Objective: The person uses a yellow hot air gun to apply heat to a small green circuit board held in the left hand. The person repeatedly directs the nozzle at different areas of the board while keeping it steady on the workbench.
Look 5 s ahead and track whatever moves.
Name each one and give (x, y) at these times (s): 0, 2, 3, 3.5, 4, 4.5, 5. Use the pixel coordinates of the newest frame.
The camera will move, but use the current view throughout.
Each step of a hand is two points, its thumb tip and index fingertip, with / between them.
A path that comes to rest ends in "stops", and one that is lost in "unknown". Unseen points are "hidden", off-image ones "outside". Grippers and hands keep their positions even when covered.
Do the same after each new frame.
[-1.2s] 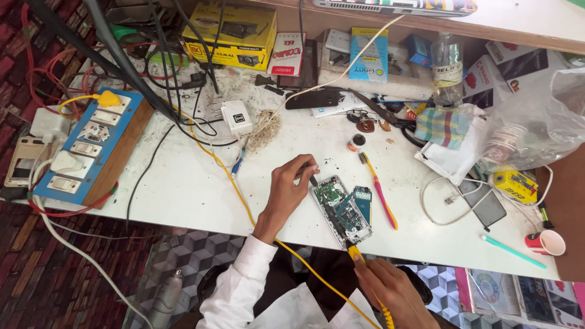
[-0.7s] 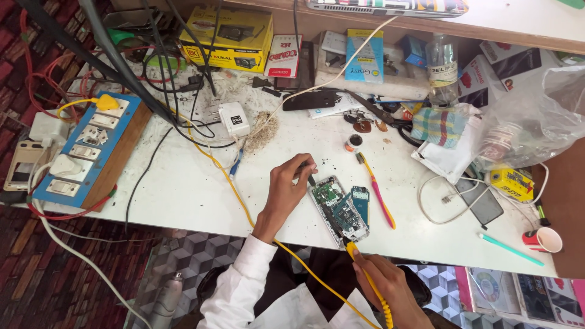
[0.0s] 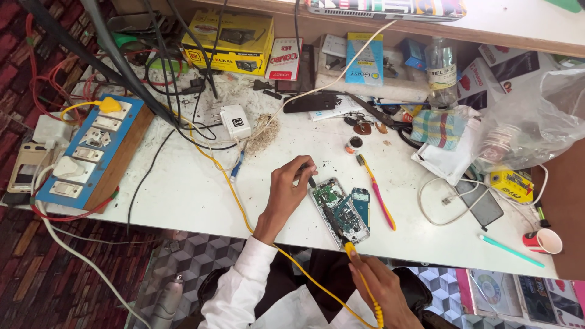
yellow soldering iron: (353, 254) (376, 290) (369, 284) (370, 288) stops
right hand: (352, 270)/(352, 252) (382, 300)/(385, 293) (374, 298)/(376, 287) (374, 299)/(376, 290) stops

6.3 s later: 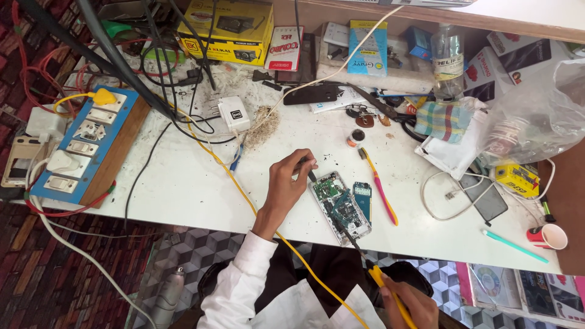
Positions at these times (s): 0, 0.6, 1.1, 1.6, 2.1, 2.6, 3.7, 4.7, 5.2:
yellow soldering iron: (377, 276) (382, 270) (381, 272) (398, 251) (398, 251) (398, 251) (396, 249) stops
right hand: (385, 287)/(386, 278) (391, 281)/(392, 270) (388, 284)/(390, 273) (403, 266)/(407, 254) (410, 256)/(408, 250) (413, 252)/(407, 249) (411, 251)/(405, 249) (408, 250)/(402, 247) (409, 248)/(404, 244)

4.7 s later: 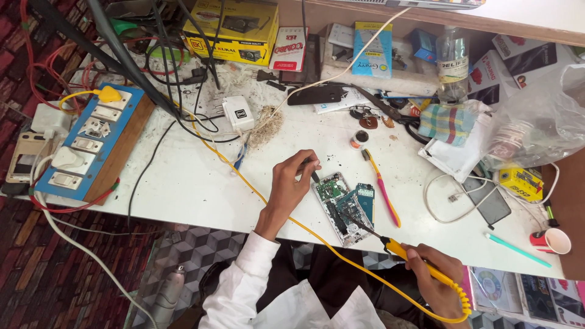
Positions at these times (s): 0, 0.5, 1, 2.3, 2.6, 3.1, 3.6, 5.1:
dark metal tweezers: (314, 175) (314, 175) (318, 170) (327, 185) stops
left hand: (316, 164)/(317, 156) (316, 163)/(317, 157) (326, 169)/(329, 162) (342, 181)/(341, 174) stops

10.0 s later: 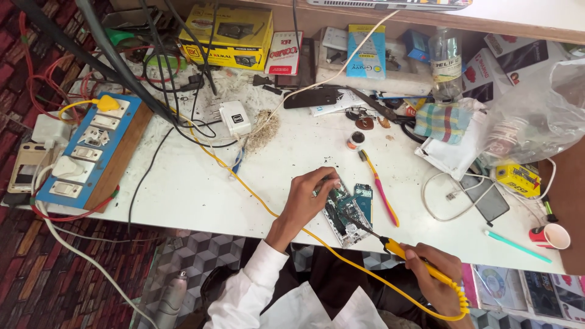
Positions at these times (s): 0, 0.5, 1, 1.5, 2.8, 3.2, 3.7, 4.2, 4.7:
yellow soldering iron: (394, 248) (394, 248) (395, 249) (404, 247) (405, 246) (409, 245) (404, 246) (394, 245) (377, 235)
dark metal tweezers: (324, 186) (324, 186) (324, 186) (324, 186) (326, 181) (326, 179) (315, 177) stops
left hand: (337, 181)/(337, 173) (337, 182)/(338, 173) (337, 182)/(338, 174) (337, 182)/(338, 173) (337, 182)/(339, 173) (338, 180)/(340, 174) (325, 172)/(326, 164) stops
right hand: (408, 250)/(405, 248) (407, 250)/(404, 249) (408, 251)/(405, 250) (417, 251)/(414, 248) (418, 251)/(415, 247) (421, 249)/(419, 244) (417, 250)/(414, 244) (403, 247)/(401, 243) (383, 237)/(380, 232)

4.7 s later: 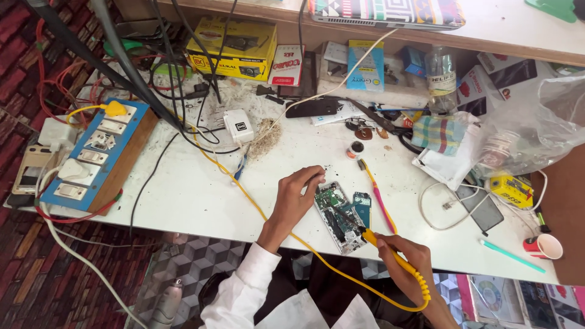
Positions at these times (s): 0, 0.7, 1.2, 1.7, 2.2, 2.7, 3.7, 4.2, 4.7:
yellow soldering iron: (374, 240) (374, 238) (370, 235) (378, 236) (377, 236) (376, 231) (378, 230) (392, 248) (380, 241)
right hand: (380, 242)/(377, 237) (382, 240)/(379, 243) (381, 237)/(374, 237) (392, 237)/(383, 236) (388, 236)/(381, 238) (387, 229)/(380, 237) (392, 230)/(382, 233) (410, 249)/(396, 247) (388, 249)/(386, 239)

